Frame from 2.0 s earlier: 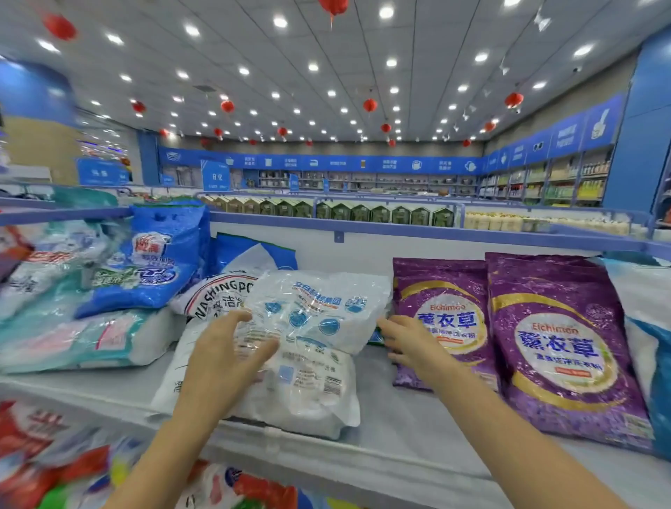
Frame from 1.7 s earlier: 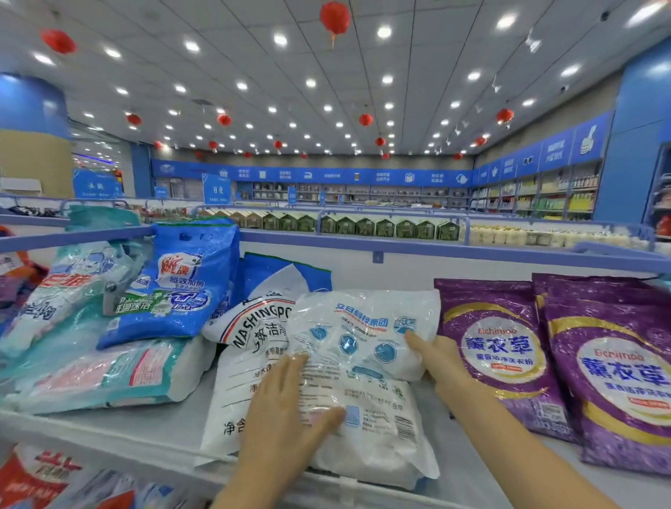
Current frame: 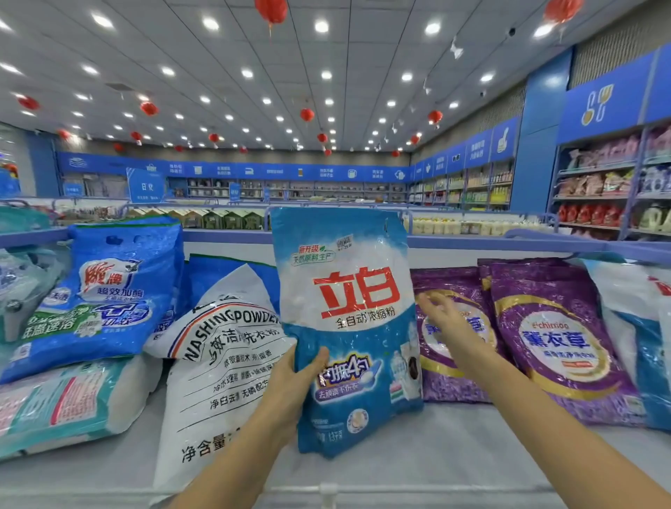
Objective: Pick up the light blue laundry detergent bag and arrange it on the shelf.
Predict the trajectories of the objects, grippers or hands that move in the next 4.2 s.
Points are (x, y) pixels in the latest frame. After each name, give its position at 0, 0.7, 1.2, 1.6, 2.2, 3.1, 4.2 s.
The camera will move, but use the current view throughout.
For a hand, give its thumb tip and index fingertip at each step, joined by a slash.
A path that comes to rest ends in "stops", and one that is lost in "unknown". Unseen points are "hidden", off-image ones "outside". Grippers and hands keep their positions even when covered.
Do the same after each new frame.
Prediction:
light blue and white Liby detergent bag: (351, 327) (368, 330) (356, 336) (414, 267) hidden outside outside
left hand: (329, 350)/(326, 347) (296, 329)/(304, 332) (328, 416)/(332, 387) (365, 354)/(349, 332) outside outside outside
right hand: (414, 295)/(418, 296) (423, 314)/(416, 315) (404, 407)/(397, 371) (463, 355)/(472, 333) outside outside outside

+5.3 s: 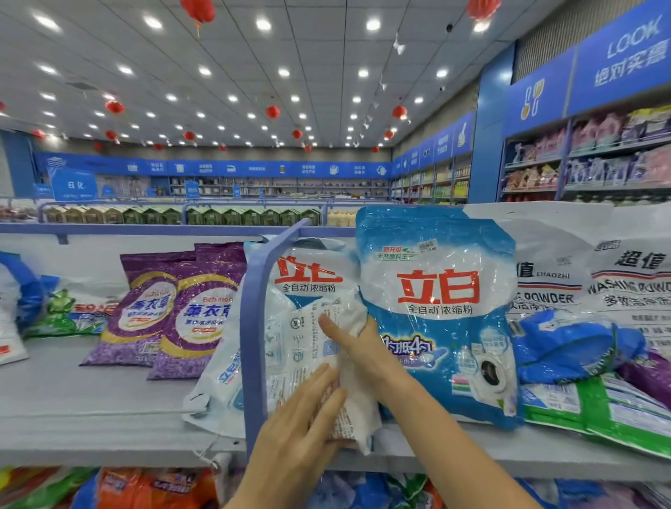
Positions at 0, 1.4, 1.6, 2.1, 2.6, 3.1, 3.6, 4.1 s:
light blue and white Liby detergent bag: (320, 359) (376, 331) (367, 327) (375, 340) (379, 344) (382, 351) (385, 346) (340, 304)
left hand: (343, 433)/(345, 386) (354, 291)/(386, 318) (344, 305)/(351, 310) (312, 288)/(320, 294) (308, 275)/(313, 283) (209, 399)/(234, 390) (312, 323)/(313, 341) (258, 275)/(260, 296)
right hand: (314, 313)/(350, 309) (380, 434)/(372, 428) (387, 440)/(362, 425) (447, 315)/(438, 304) (437, 273)/(438, 279) (429, 283)/(429, 289) (419, 280)/(424, 288) (367, 242)/(382, 249)

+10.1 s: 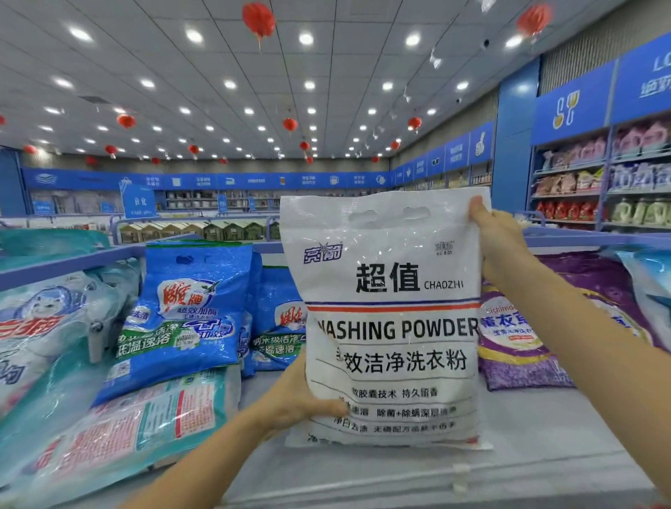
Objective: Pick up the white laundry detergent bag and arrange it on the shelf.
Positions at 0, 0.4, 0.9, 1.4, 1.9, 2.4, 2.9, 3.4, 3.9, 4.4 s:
white washing powder bag: (388, 325) (394, 271) outside outside outside outside outside outside outside outside
left hand: (349, 415)/(341, 353) (326, 360)/(331, 325) (604, 490)/(557, 404) outside unknown
right hand: (474, 194)/(461, 212) (510, 119)/(494, 142) outside unknown

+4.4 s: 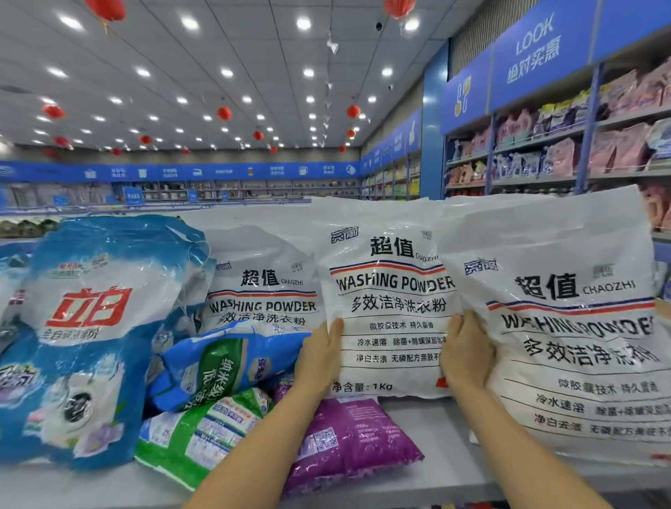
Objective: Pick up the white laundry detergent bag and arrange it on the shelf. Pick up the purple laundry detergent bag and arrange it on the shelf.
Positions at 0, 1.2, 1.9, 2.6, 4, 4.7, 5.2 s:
white washing powder bag: (388, 299) (393, 317) (394, 272) (394, 272) (394, 272) (394, 272) hidden
purple lavender detergent bag: (346, 436) (290, 431) (346, 356) (365, 370) (386, 360) (186, 377) outside
left hand: (337, 316)/(345, 330) (245, 346)/(254, 353) (304, 287)/(286, 284) (359, 383)/(340, 340) (362, 455)/(352, 390) outside/(172, 500) unknown
right hand: (465, 314)/(460, 321) (352, 390)/(348, 340) (373, 379)/(378, 351) (322, 319)/(326, 323) (441, 272)/(427, 281) (237, 256)/(216, 277) unknown

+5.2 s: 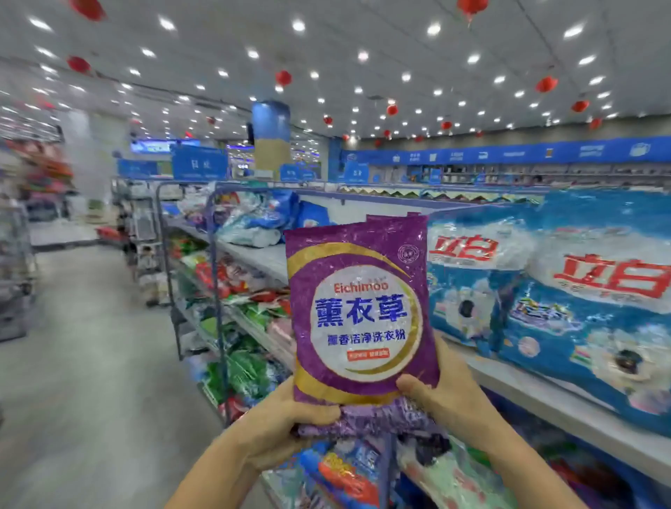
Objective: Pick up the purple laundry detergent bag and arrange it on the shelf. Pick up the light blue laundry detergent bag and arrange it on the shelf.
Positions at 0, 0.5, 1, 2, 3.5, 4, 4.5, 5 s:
purple lavender detergent bag: (362, 323) (232, 301) (317, 249) (382, 263) (344, 235) stops
pale teal and white detergent bag: (250, 236) (250, 236) (250, 236) (250, 236) (250, 236) (242, 234) (236, 224) (234, 212)
dark blue Diao detergent bag: (275, 210) (275, 210) (275, 210) (275, 210) (275, 210) (275, 210) (275, 212) (262, 198)
left hand: (342, 431)/(356, 386) (192, 330)/(209, 319) (274, 252)/(284, 250) (348, 263)/(357, 260) (227, 224)/(227, 222) (244, 242)/(251, 228) (245, 224)/(238, 220) (245, 203)/(241, 199)
right hand: (394, 378)/(394, 318) (223, 312)/(241, 286) (302, 251)/(314, 238) (373, 254)/(390, 244) (272, 219)/(273, 218) (267, 217)/(280, 216) (271, 226)/(279, 222) (269, 209)/(264, 211)

